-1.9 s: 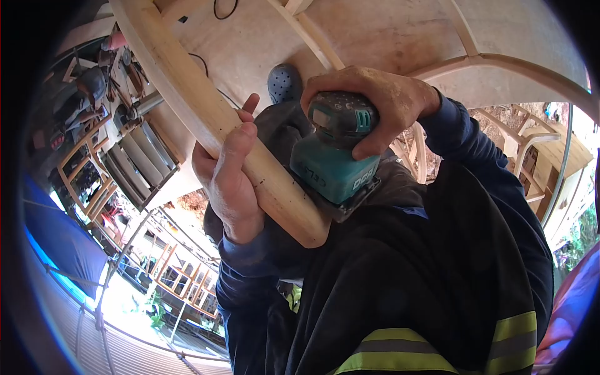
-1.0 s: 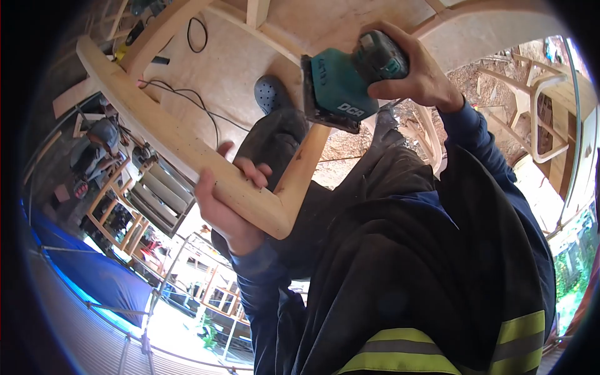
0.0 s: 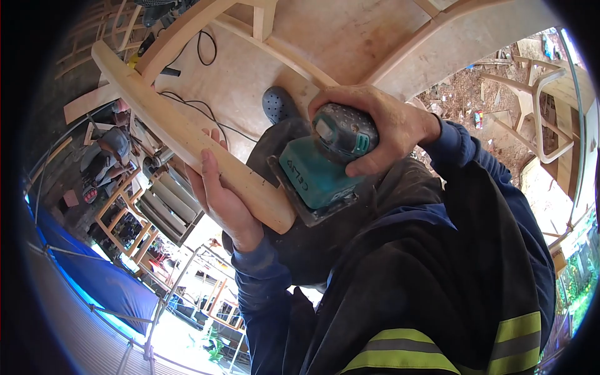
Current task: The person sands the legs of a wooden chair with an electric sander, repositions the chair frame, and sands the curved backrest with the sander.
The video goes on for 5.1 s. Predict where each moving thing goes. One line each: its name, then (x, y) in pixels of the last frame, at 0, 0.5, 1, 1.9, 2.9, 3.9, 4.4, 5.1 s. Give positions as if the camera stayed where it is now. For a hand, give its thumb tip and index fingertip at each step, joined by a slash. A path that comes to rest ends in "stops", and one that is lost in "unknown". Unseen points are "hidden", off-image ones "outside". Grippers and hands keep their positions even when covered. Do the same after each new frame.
teal electric palm sander: (323, 164) (320, 123) (276, 138) (275, 138) (306, 123) (326, 167) (314, 166) (313, 151)
wooden chair frame: (197, 145) (202, 154) (188, 143) (183, 136) (192, 141) (193, 144) (201, 153) (206, 154)
left hand: (199, 153)/(194, 138) (213, 176)/(235, 159) (190, 168)/(180, 148) (192, 162)/(174, 140) (193, 163)/(196, 140) (214, 180)/(196, 164) (215, 180)/(195, 168) (220, 177)/(197, 167)
right hand: (352, 171)/(313, 118) (349, 130)/(322, 85) (291, 108)/(280, 112) (285, 99)/(272, 112) (349, 77)/(314, 65) (361, 177)/(327, 120) (349, 167)/(306, 117) (337, 154)/(308, 107)

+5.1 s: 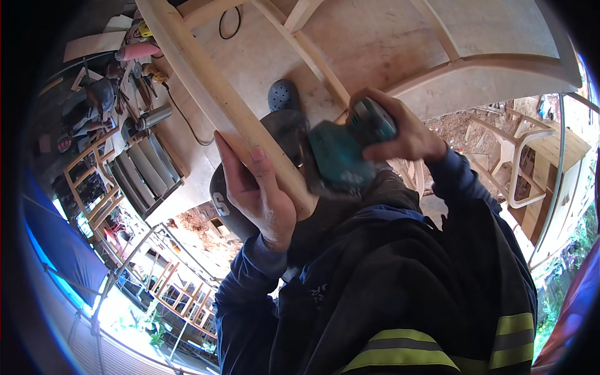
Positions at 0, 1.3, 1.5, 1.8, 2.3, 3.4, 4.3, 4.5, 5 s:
teal electric palm sander: (345, 150) (342, 147) (348, 155) (354, 154) (350, 148) (347, 128) (327, 122) (320, 124) (321, 115)
wooden chair frame: (239, 122) (222, 130) (219, 131) (214, 131) (212, 131) (220, 127) (220, 116) (223, 112) (259, 109)
right hand: (367, 158)/(350, 110) (355, 142)/(354, 105) (363, 150)/(362, 109) (368, 156)/(356, 112) (375, 157)/(337, 111) (362, 127)/(344, 94) (328, 108)/(315, 89) (318, 114)/(307, 97) (315, 106)/(311, 91)

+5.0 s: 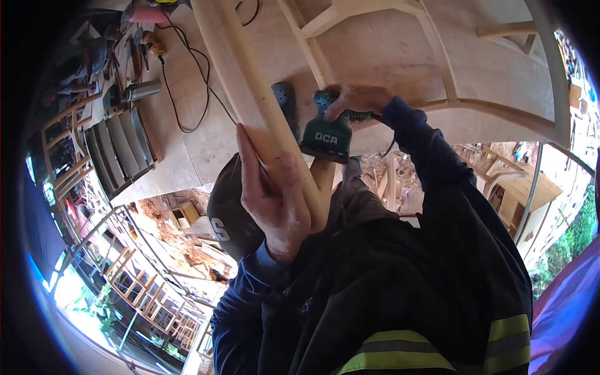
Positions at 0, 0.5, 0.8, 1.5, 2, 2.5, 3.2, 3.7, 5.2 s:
teal electric palm sander: (328, 129) (360, 136) (428, 171) (441, 229) (485, 280) outside (419, 292) (385, 315) (234, 226)
wooden chair frame: (258, 108) (257, 118) (326, 72) (329, 61) (374, 3) stops
left hand: (285, 154)/(240, 129) (288, 154)/(241, 127) (273, 149)/(274, 123) (294, 187)/(319, 177) (386, 271)/(393, 254) (427, 273)/(450, 261) (323, 273)/(319, 268) (389, 296)/(398, 291) (119, 161)/(120, 152)
right hand: (327, 120)/(321, 103) (339, 117)/(334, 104) (383, 144)/(388, 122) (416, 202)/(431, 192) (423, 216)/(448, 197) (427, 271)/(467, 254) (417, 276)/(459, 260) (387, 277)/(423, 267) (283, 169)/(296, 147)

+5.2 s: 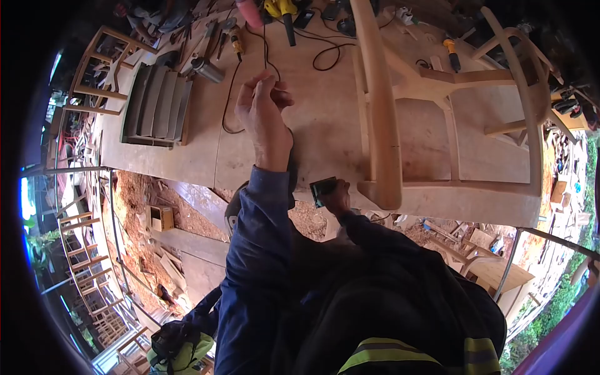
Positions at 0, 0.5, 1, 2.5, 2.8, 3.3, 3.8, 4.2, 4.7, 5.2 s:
teal electric palm sander: (324, 191) (310, 139) (358, 133) hidden (408, 167) (353, 157) (326, 153) (319, 157) (312, 161) (313, 187)
wooden chair frame: (427, 89) (427, 89) (427, 89) (393, 110) (424, 103) (427, 98) (427, 96) (432, 96) (426, 97) (438, 98)
left hand: (269, 78)/(269, 74) (276, 77)/(278, 76) (348, 100)/(344, 93) (403, 165)/(399, 155) (402, 202)/(390, 165) (386, 209)/(375, 170) (328, 150)/(308, 147) (322, 156)/(313, 142) (321, 166)/(308, 154) (318, 202)/(287, 187)
right hand: (319, 194)/(336, 181) (308, 163)/(328, 144) (309, 167)/(333, 150) (396, 214)/(403, 209) (509, 219)/(510, 217) (532, 195)/(535, 188) (537, 191)/(541, 188) (541, 199)/(543, 191) (533, 200)/(538, 192) (377, 209)/(392, 180)

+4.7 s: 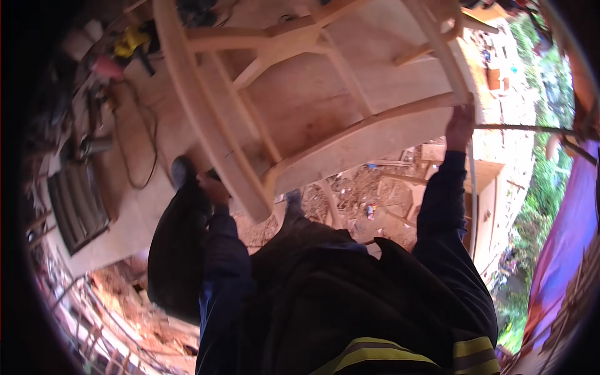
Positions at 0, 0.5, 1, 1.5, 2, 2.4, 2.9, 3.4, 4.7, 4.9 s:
teal electric palm sander: (212, 178) (192, 229) (209, 281) (212, 281) (213, 232) (218, 239) (249, 243) (276, 223) (250, 234) (295, 218)
wooden chair frame: (295, 52) (294, 51) (294, 51) (294, 51) (285, 57) (289, 55) (292, 64) (296, 68) (297, 82) (304, 82)
left hand: (223, 177)/(206, 173) (204, 240)/(174, 241) (217, 308)/(165, 296) (211, 305)/(169, 282) (192, 257)/(186, 226) (204, 262)/(182, 235) (240, 263)/(202, 242) (277, 226)/(244, 190) (239, 247)/(200, 220) (296, 224)/(267, 190)
right hand: (464, 107)/(467, 95) (246, 229)/(235, 198) (280, 213)/(276, 186) (293, 244)/(295, 212) (262, 200)/(252, 182) (260, 199)/(253, 180) (256, 198)/(251, 181) (253, 201)/(252, 182) (253, 200)/(253, 184) (247, 202)/(248, 182)

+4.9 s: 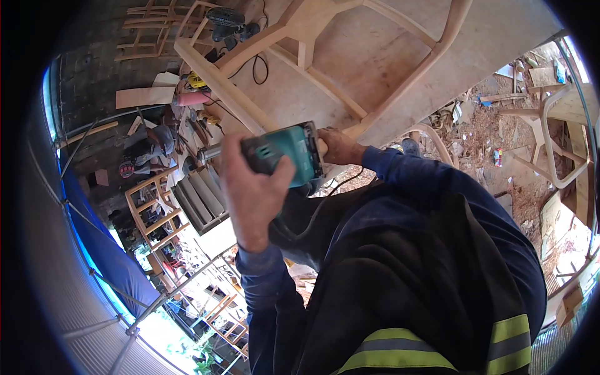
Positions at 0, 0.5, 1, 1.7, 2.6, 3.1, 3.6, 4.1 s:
teal electric palm sander: (286, 156) (406, 106) (397, 124) (356, 157) (313, 193) (318, 196) (306, 193) (338, 192)
wooden chair frame: (307, 47) (292, 32) (292, 32) (267, 49) (264, 34) (258, 37) (264, 35) (269, 31)
left hand: (283, 159)/(253, 141) (414, 114)/(376, 88) (396, 166)/(395, 119) (266, 117)/(265, 110) (272, 118)/(274, 110) (271, 116)/(272, 111) (270, 111)/(274, 107) (272, 113)/(276, 107)
right hand: (320, 158)/(317, 141) (428, 179)/(448, 121) (401, 149)/(418, 111) (370, 189)/(388, 144) (304, 225)/(335, 207) (295, 219)/(328, 215) (285, 192)/(308, 221) (323, 219)/(363, 210)

